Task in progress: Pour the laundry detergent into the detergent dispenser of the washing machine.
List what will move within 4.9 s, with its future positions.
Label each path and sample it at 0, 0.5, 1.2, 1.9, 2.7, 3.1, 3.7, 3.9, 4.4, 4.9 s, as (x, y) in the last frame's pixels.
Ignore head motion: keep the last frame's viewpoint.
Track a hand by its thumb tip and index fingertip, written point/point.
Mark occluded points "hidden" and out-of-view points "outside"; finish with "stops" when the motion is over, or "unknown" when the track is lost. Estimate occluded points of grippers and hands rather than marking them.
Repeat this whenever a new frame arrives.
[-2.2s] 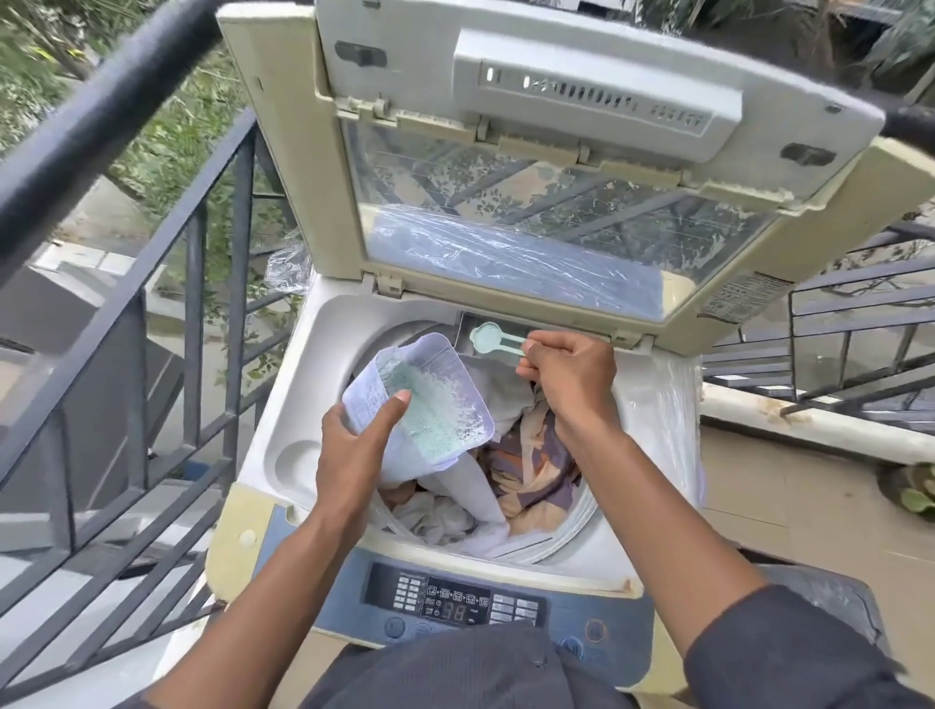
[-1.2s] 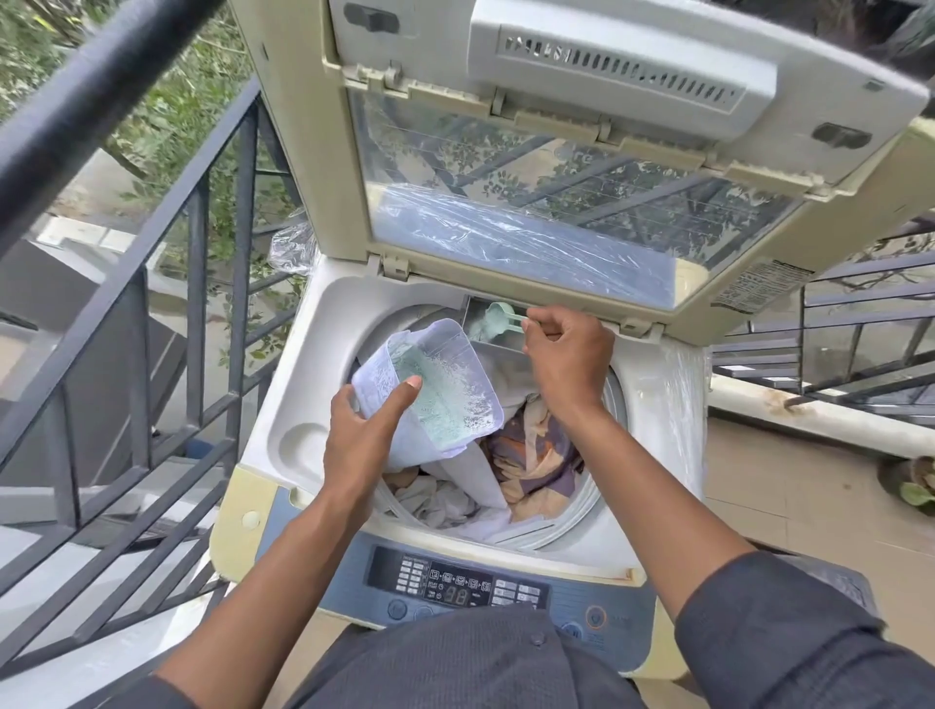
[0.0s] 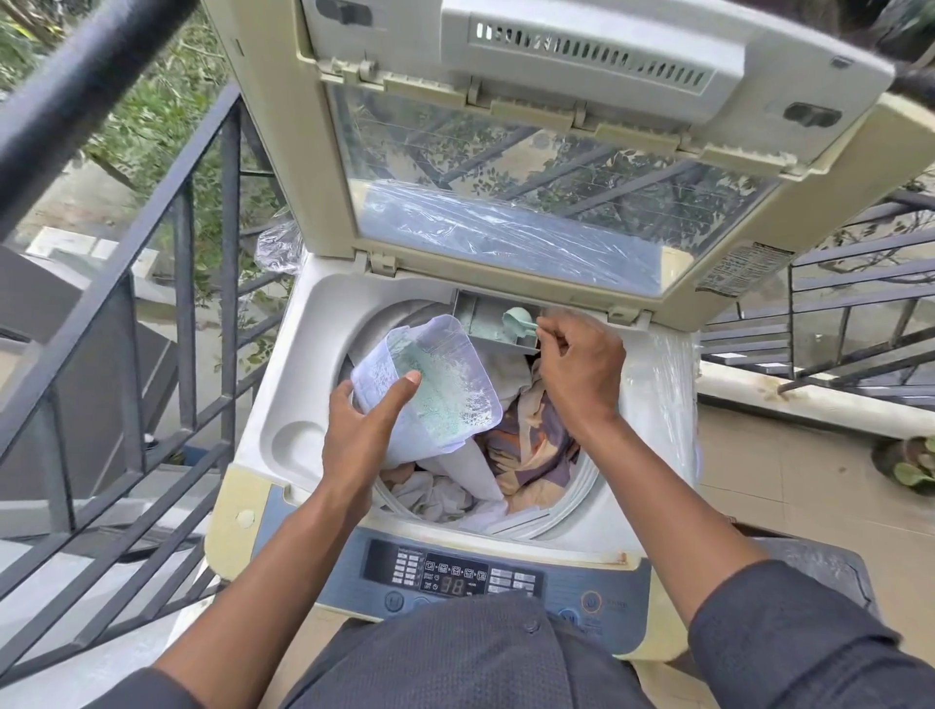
translucent lilac detergent tub: (427, 389) (428, 394) (433, 399) (455, 432) (438, 413) (433, 398) (419, 386) (415, 384) (415, 386) (423, 386)
small green plastic scoop: (526, 325) (531, 329) (499, 354) (472, 448) (481, 426) (518, 354) (489, 315) (487, 313) (510, 320) (534, 323)
left hand: (417, 374)/(360, 375) (414, 384)/(360, 380) (416, 392)/(381, 381) (455, 424)/(409, 387) (423, 399)/(372, 386) (414, 382)/(375, 383) (392, 374)/(354, 373) (391, 372)/(365, 380) (394, 373)/(377, 375) (401, 372)/(345, 370)
right hand: (548, 330)/(540, 326) (560, 344)/(547, 344) (541, 363)/(539, 352) (487, 443)/(485, 436) (518, 431)/(521, 427) (557, 365)/(558, 360) (518, 311)/(516, 308) (510, 308)/(508, 304) (530, 318)/(524, 315) (558, 322)/(547, 317)

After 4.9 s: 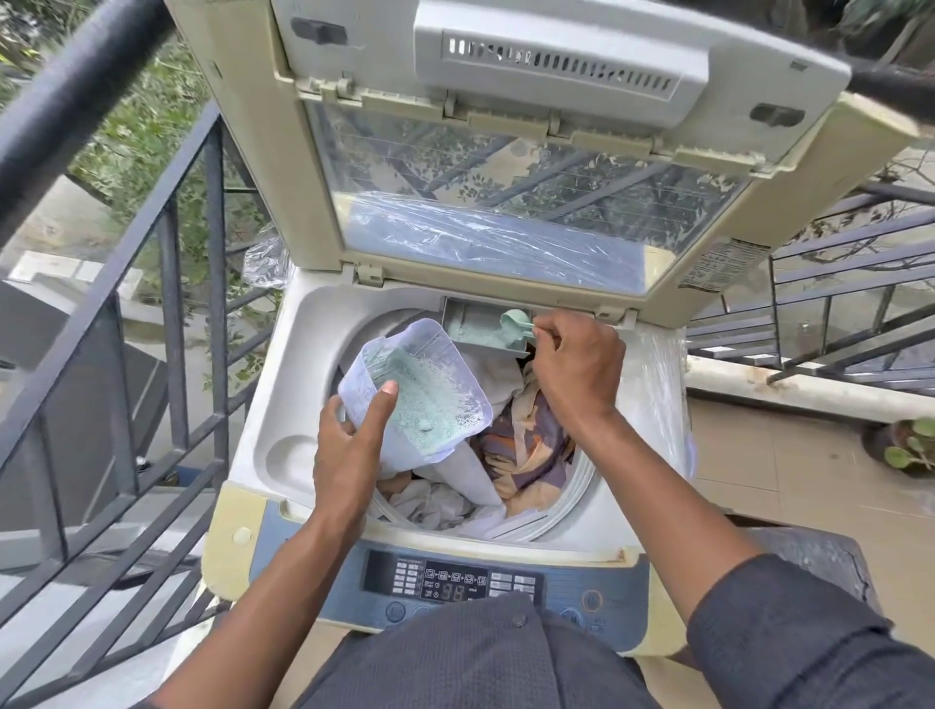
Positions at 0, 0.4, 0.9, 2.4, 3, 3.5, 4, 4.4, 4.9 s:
translucent lilac detergent tub: (415, 395) (417, 399) (417, 402) (435, 415) (491, 441) (633, 423) (874, 461) (906, 546) (866, 589)
small green plastic scoop: (522, 327) (532, 325) (526, 327) (451, 441) (507, 482) (672, 480) outside outside (912, 620)
left hand: (391, 383)/(336, 382) (393, 386)/(339, 385) (395, 394)/(341, 395) (422, 423)/(375, 409) (468, 451)/(430, 421) (659, 447)/(577, 413) outside/(870, 455) (874, 567)/(832, 509) (823, 610)/(801, 560)
right hand: (546, 325)/(534, 321) (558, 336)/(543, 331) (563, 347)/(544, 344) (477, 431)/(479, 424) (556, 441)/(564, 404) (634, 531)/(761, 411) (902, 543)/outside outside (882, 608)/outside

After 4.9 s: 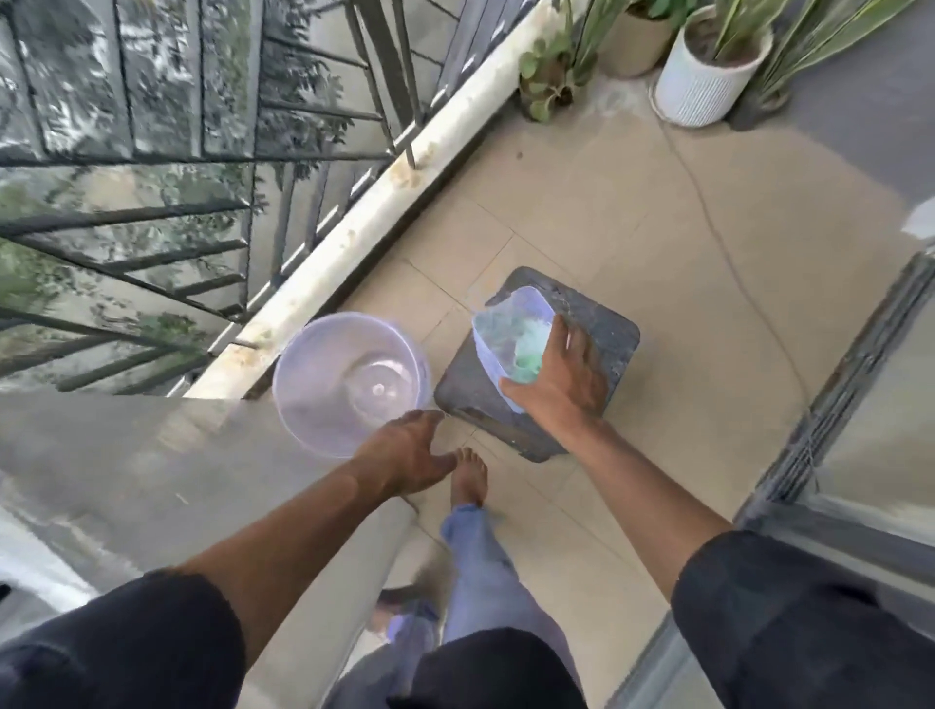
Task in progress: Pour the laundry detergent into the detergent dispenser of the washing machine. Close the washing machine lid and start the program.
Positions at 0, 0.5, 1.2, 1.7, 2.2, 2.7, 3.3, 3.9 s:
translucent lilac detergent tub: (516, 341) (527, 346) (540, 353) stops
left hand: (458, 451)/(435, 407) (451, 442)/(438, 404) (388, 474)/(372, 419) (62, 692)/(22, 631) outside outside outside outside
right hand: (501, 378)/(564, 317) (518, 388)/(574, 326) (399, 401)/(419, 354) (74, 630)/(86, 578) outside outside outside outside

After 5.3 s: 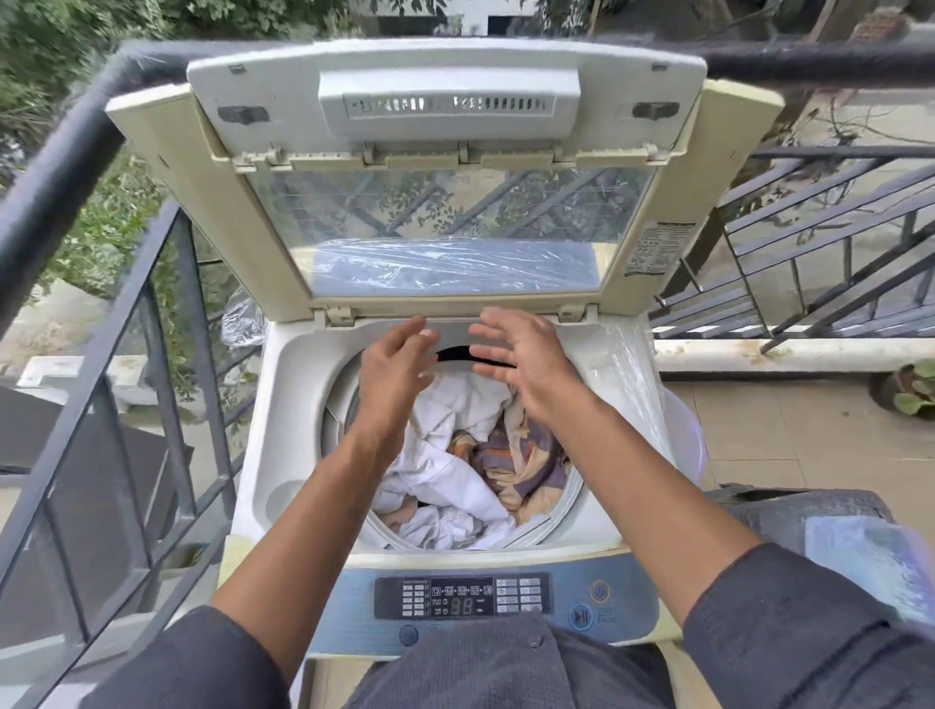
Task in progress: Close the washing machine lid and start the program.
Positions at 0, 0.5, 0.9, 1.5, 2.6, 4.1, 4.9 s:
folding washing machine lid with window: (450, 193) (450, 193) (449, 196) (435, 203) (458, 278) (454, 446) (457, 455)
left hand: (428, 333)/(426, 317) (439, 200)/(429, 133) (451, 15)/(411, 77) (447, 15)/(408, 82) (485, 238)/(405, 249) (494, 663)/(439, 551) (485, 666)/(434, 530)
right hand: (484, 315)/(478, 317) (493, 158)/(498, 139) (507, 27)/(524, 49) (504, 35)/(533, 69) (518, 245)/(534, 225) (509, 579)/(489, 534) (488, 602)/(492, 525)

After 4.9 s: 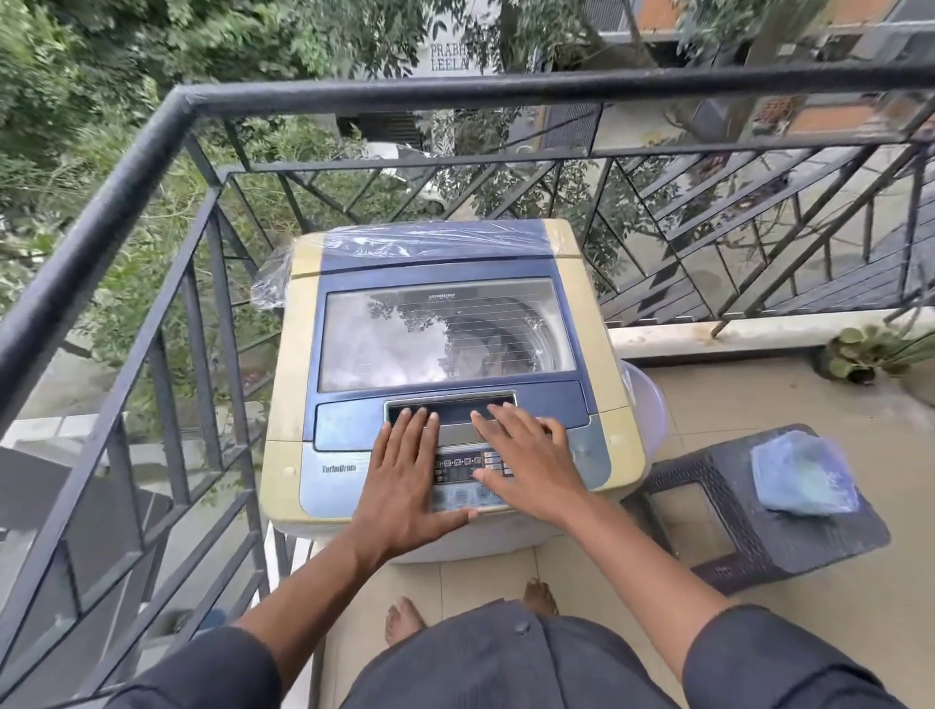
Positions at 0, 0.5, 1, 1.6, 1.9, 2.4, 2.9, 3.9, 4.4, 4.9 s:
left hand: (478, 503)/(432, 415) (496, 489)/(497, 431) (457, 411)/(488, 428) (451, 393)/(489, 424) (448, 394)/(490, 425) (446, 391)/(489, 427) (442, 397)/(486, 429) (429, 398)/(475, 426) stops
right hand: (477, 462)/(476, 409) (556, 505)/(566, 447) (561, 527)/(572, 457) (572, 533)/(572, 459) (575, 534)/(572, 459) (586, 527)/(570, 460) (580, 537)/(572, 459) (530, 562)/(496, 494) (488, 567)/(453, 496) (478, 570)/(449, 496)

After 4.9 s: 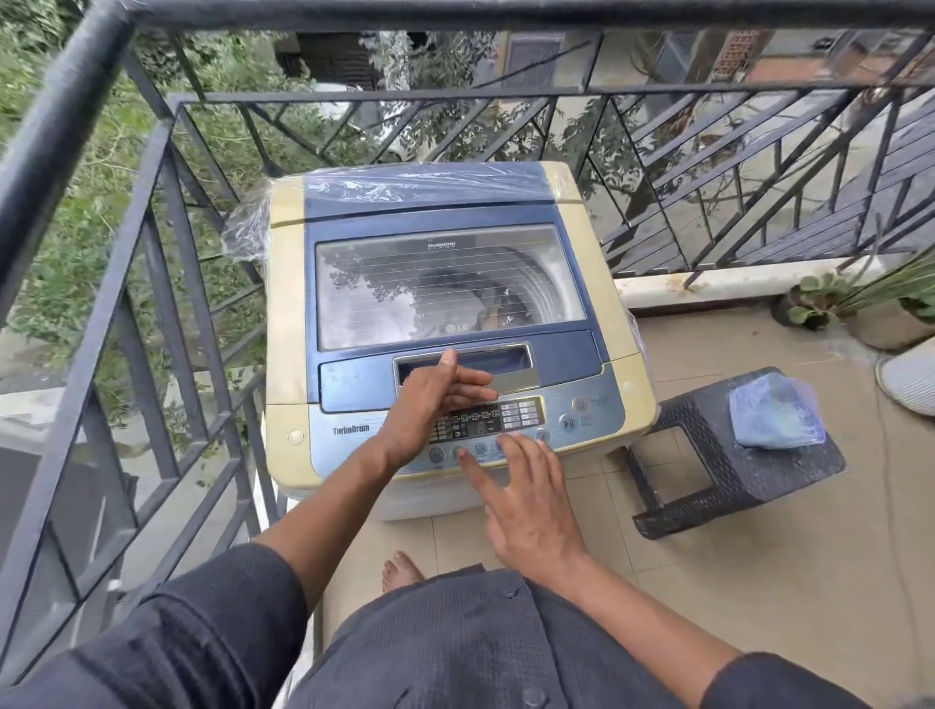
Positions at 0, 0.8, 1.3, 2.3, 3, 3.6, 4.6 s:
right hand: (503, 521)/(469, 452) (512, 516)/(471, 453) (516, 516)/(470, 453) (525, 509)/(473, 449) (535, 511)/(497, 446) (555, 497)/(546, 432) (585, 484)/(577, 421)

